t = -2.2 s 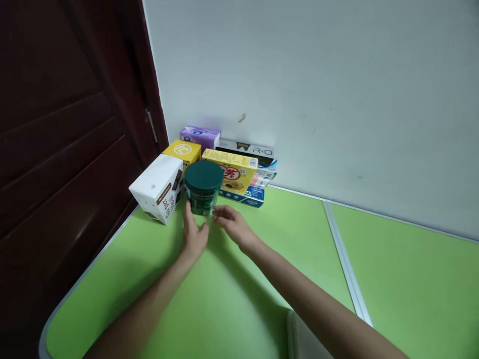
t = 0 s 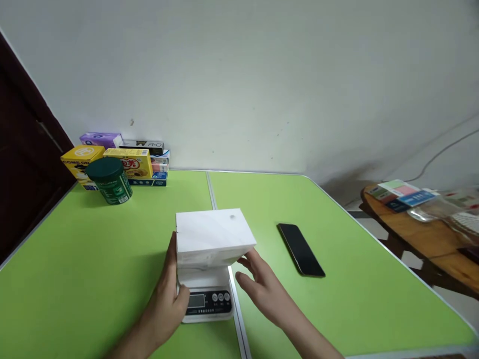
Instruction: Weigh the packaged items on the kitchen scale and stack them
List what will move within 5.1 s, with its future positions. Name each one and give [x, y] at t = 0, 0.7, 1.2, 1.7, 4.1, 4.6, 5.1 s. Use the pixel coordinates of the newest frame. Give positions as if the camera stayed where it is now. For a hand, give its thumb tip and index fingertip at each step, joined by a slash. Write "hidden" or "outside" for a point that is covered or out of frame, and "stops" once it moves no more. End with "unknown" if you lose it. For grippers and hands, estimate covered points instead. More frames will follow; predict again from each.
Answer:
white Super Meal box: [213, 239] [199, 239] [255, 216] [252, 201] [308, 159] stops
left hand: [184, 277]/[174, 235] [166, 257]/[161, 220] [246, 255]/[233, 208] [255, 244]/[241, 203] [292, 177]/[296, 163] [293, 176]/[298, 163] [298, 175]/[300, 163]
right hand: [237, 271]/[229, 232] [254, 275]/[248, 244] [281, 249]/[286, 214] [270, 208]/[278, 194] [306, 172]/[320, 167] [308, 172]/[323, 169] [312, 171]/[325, 170]

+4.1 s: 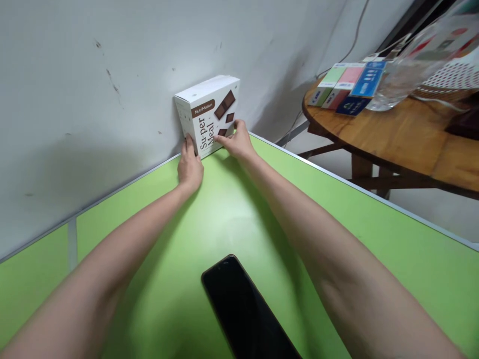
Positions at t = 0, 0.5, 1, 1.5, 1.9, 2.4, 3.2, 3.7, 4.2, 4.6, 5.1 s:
white Super Meal box: [209, 115] [203, 115] [205, 113] [199, 112] [199, 113] [196, 117] [198, 126] stops
left hand: [196, 159]/[189, 135] [196, 157]/[190, 134] [199, 155]/[190, 133] [194, 154]/[182, 135] [191, 154]/[184, 139] [189, 156]/[190, 148] [121, 292]/[143, 270] unknown
right hand: [211, 138]/[226, 119] [213, 137]/[229, 121] [213, 136]/[232, 122] [208, 136]/[221, 120] [210, 139]/[222, 120] [208, 145]/[217, 129] [155, 244]/[147, 242] unknown

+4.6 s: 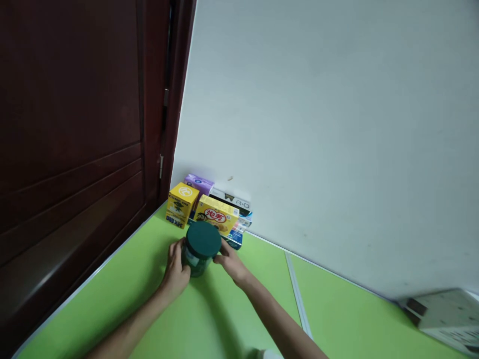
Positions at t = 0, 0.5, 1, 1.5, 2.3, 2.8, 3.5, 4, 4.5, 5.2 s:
green round tub: [201, 248] [221, 287] outside outside outside outside outside outside outside outside
left hand: [184, 265]/[183, 237] [210, 293]/[197, 252] outside outside/[255, 320] outside outside outside/[456, 327] outside/[466, 353] outside [211, 252]/[203, 226]
right hand: [213, 258]/[208, 230] [220, 318]/[235, 257] outside outside outside outside outside outside outside [237, 280]/[233, 262]

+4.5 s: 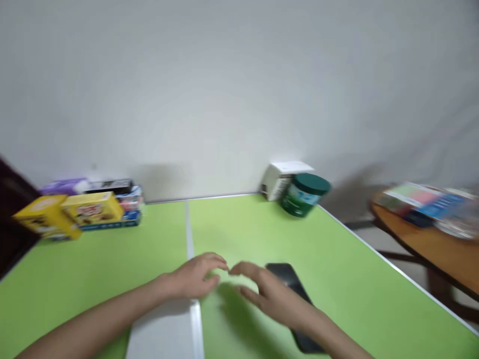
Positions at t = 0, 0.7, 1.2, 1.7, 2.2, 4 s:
flat yellow snack box: [93, 208] [93, 208] [96, 212] [144, 279] [147, 308] [253, 184]
left hand: [216, 281]/[230, 276] [88, 250]/[80, 229] [87, 228]/[73, 214] [101, 351]/[98, 295] [89, 355]/[75, 302] unknown
right hand: [239, 284]/[230, 276] [103, 259]/[110, 245] [100, 221]/[108, 201] [164, 312]/[167, 253] [212, 348]/[218, 284] [251, 205]/[260, 186]

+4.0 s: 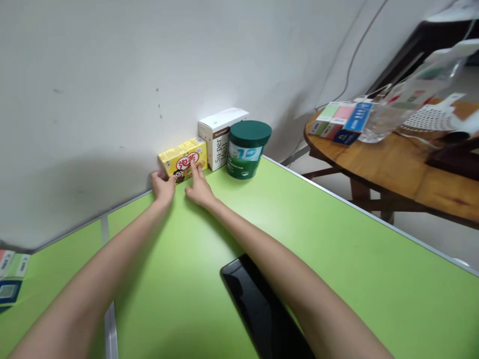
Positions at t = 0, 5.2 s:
flat yellow snack box: [183, 161] [171, 170]
right hand: [187, 191]/[192, 161] [219, 179]/[220, 169]

